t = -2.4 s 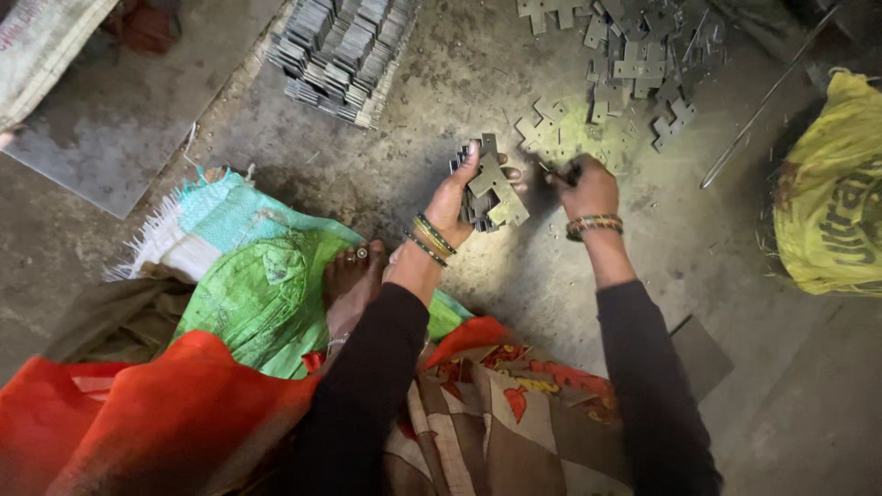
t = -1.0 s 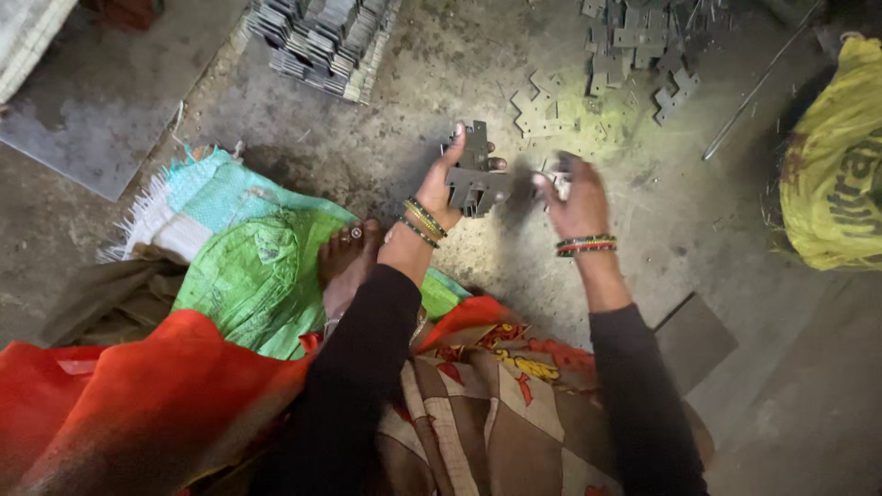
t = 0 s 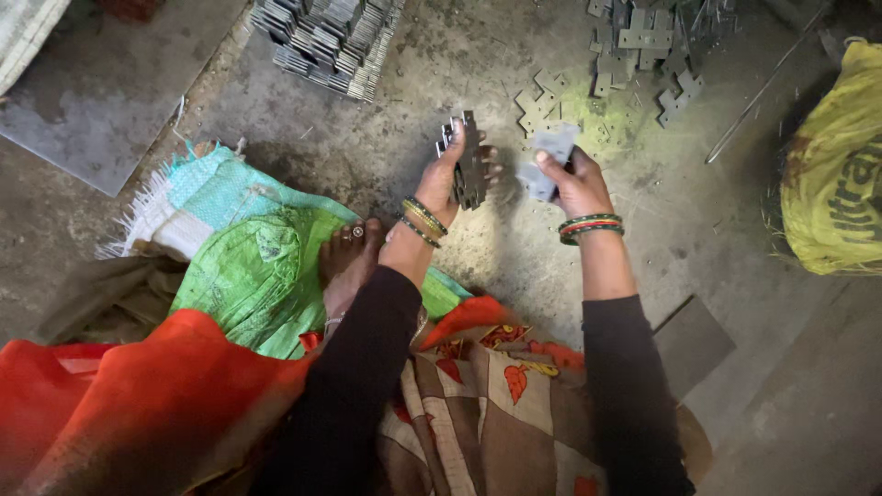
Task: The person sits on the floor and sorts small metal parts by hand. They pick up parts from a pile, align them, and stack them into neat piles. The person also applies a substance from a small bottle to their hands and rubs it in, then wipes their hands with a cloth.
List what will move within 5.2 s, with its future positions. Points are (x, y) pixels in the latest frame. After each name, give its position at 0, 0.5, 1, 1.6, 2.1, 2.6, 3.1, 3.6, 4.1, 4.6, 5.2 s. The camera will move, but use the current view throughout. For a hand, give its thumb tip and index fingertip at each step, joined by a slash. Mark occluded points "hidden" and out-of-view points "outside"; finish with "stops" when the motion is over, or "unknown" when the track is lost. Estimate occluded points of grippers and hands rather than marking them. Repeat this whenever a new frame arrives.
stack of notched metal plates: (466, 161) (453, 154) (469, 175) (483, 187) (463, 163) (449, 134) (444, 132) (458, 135) (474, 166) (486, 159) (507, 182)
left hand: (455, 125)/(486, 136) (445, 127)/(470, 130) (453, 133)/(495, 145) (481, 147)/(511, 167) (458, 131)/(487, 143) (447, 115)/(462, 109) (407, 112)/(454, 104) (442, 101)/(472, 99) (461, 129)/(487, 140) (485, 136)/(488, 140) (491, 137)/(539, 155)
right hand: (539, 152)/(543, 152) (539, 76)/(563, 72) (562, 150)/(585, 114) (641, 50)/outside (551, 96)/(540, 67) outside (548, 1)/outside (600, 83)/(607, 75) (555, 146)/(555, 121) (553, 169)/(569, 141) (565, 151)/(593, 126)

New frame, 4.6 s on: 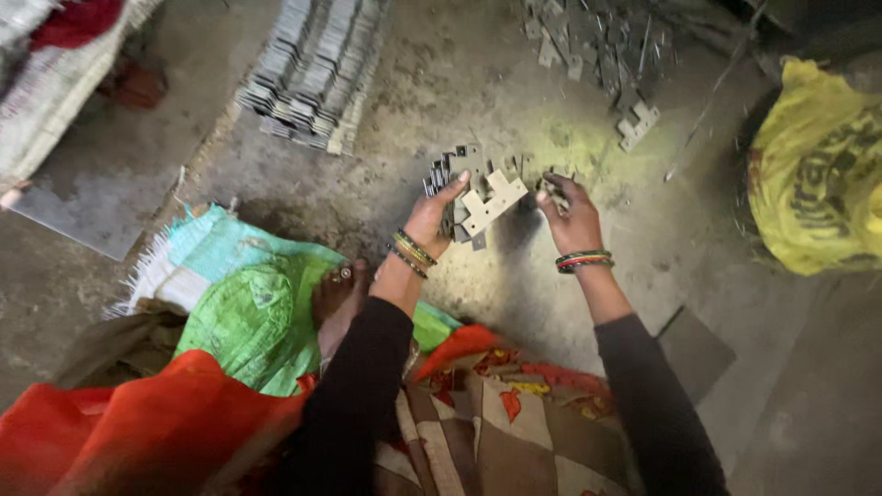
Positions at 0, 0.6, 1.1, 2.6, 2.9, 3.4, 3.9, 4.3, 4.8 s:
stack of notched metal plates: (469, 197) (489, 216) (465, 206) (464, 203) (464, 198) (440, 178) (458, 211) (451, 197) (454, 208)
left hand: (465, 176)/(469, 180) (467, 177)/(516, 188) (461, 179)/(485, 184) (449, 177)/(474, 177) (453, 181)/(475, 177) (424, 171)/(442, 156) (438, 178)/(466, 176) (432, 171)/(464, 177) (449, 179)/(477, 186)
right hand: (533, 200)/(545, 173) (544, 182)/(567, 157) (555, 192)/(562, 201) (574, 206)/(587, 205) (569, 214)/(589, 206) (528, 191)/(558, 183) (523, 160)/(531, 137) (558, 176)/(571, 168) (533, 217)/(515, 187)

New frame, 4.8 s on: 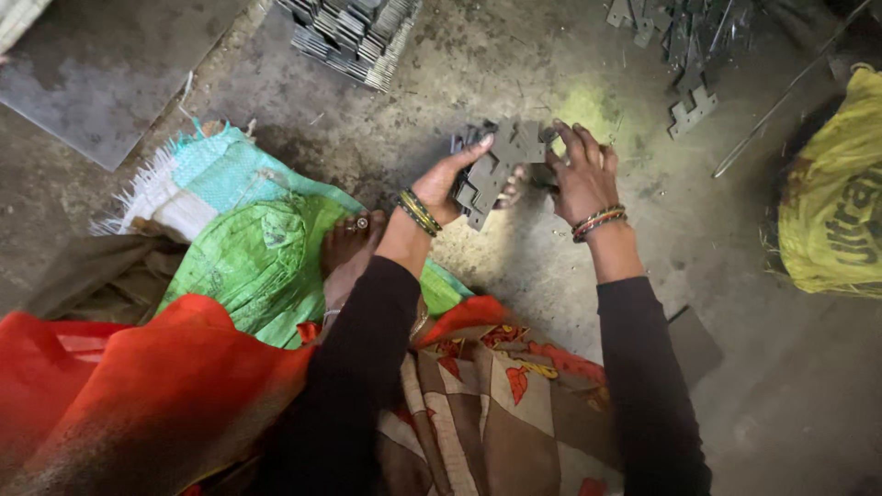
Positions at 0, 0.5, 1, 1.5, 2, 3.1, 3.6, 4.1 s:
stack of notched metal plates: (485, 171) (485, 165) (487, 172) (491, 164) (482, 148) (452, 122) (493, 156) (507, 209)
left hand: (487, 138)/(513, 150) (483, 150)/(498, 150) (473, 134)/(512, 141) (486, 141)/(510, 147) (467, 125)/(508, 129) (433, 100)/(468, 87) (489, 143)/(510, 138) (505, 196)/(510, 195)
right hand: (559, 194)/(547, 158) (571, 157)/(556, 155) (587, 137)/(591, 110) (575, 183)/(594, 167) (589, 181)/(597, 158) (605, 175)/(623, 181) (588, 216)/(609, 214) (540, 210)/(561, 183)

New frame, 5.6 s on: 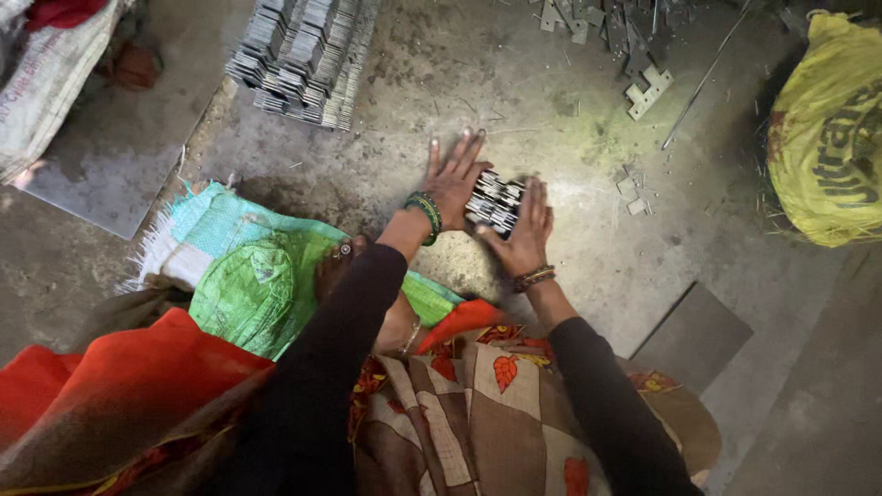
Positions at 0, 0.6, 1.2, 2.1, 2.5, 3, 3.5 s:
stack of notched metal plates: (496, 203) (495, 201) (495, 202) (502, 199) (503, 191) (428, 158) (409, 110)
grey-green and brown rag: (134, 65) (134, 65) (134, 65) (134, 65) (134, 65) (132, 52) (130, 39)
left hand: (474, 230)/(484, 164) (481, 224)/(488, 173) (486, 227)/(491, 158) (487, 222)/(495, 159) (491, 214)/(491, 159) (360, 143)/(364, 132) (154, 85)/(155, 79)
right hand: (478, 232)/(537, 182) (485, 225)/(531, 180) (486, 224)/(531, 181) (486, 219)/(536, 179) (498, 215)/(522, 168) (431, 180)/(453, 130) (406, 138)/(436, 58)

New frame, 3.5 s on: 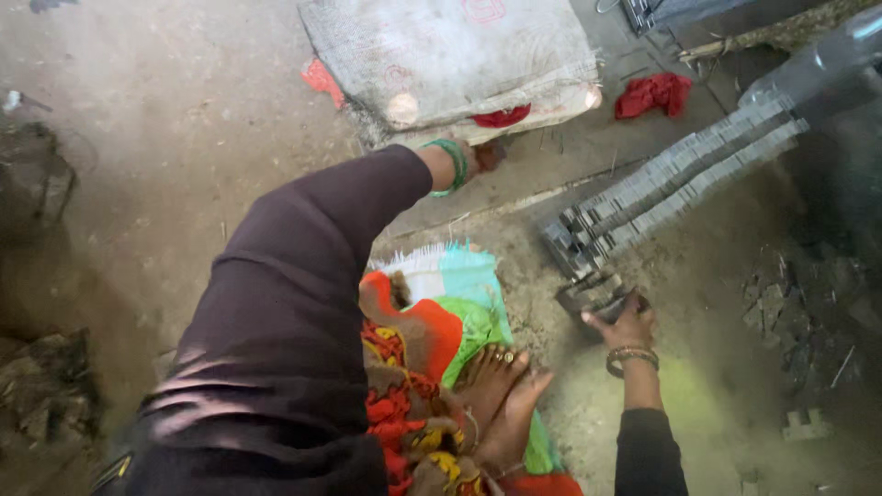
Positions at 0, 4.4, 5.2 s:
stack of notched metal plates: (594, 299) (576, 327) (576, 327)
white woven sack: (455, 62) (437, 69) (427, 69)
grey-green and brown rag: (488, 154) (482, 190) (482, 190)
left hand: (466, 177)/(467, 173) (433, 46)/(448, 27) (442, 52)/(456, 39)
right hand: (578, 315)/(639, 284) (409, 84)/(429, 55) (437, 136)/(468, 129)

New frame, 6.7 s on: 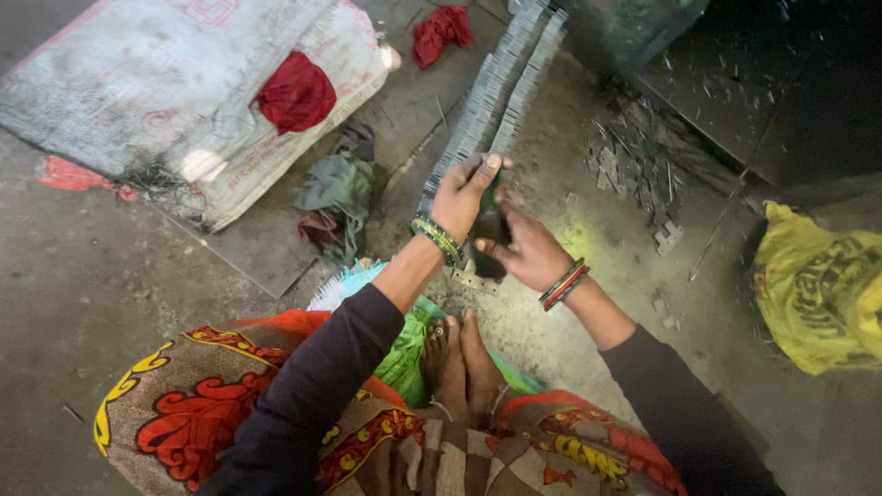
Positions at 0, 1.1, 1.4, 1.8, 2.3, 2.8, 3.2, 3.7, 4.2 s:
small dark bottle with green cap: (487, 227) (513, 202) (514, 199) (507, 187) (519, 170) (455, 261) (441, 255) stops
left hand: (501, 168)/(512, 171) (485, 178)/(513, 152) (476, 171)/(506, 150) (469, 155)/(485, 144) (381, 110)/(410, 99) (381, 111)/(414, 89) (428, 126)/(469, 103) (566, 165)/(590, 124) (671, 239)/(657, 189)
right hand: (482, 245)/(497, 197) (552, 208)/(519, 181) (545, 224)/(525, 181) (509, 212)/(516, 165) (516, 179)/(534, 146) (457, 249)/(461, 246) (491, 198)/(495, 170) (632, 208)/(642, 158) (666, 206)/(639, 162)

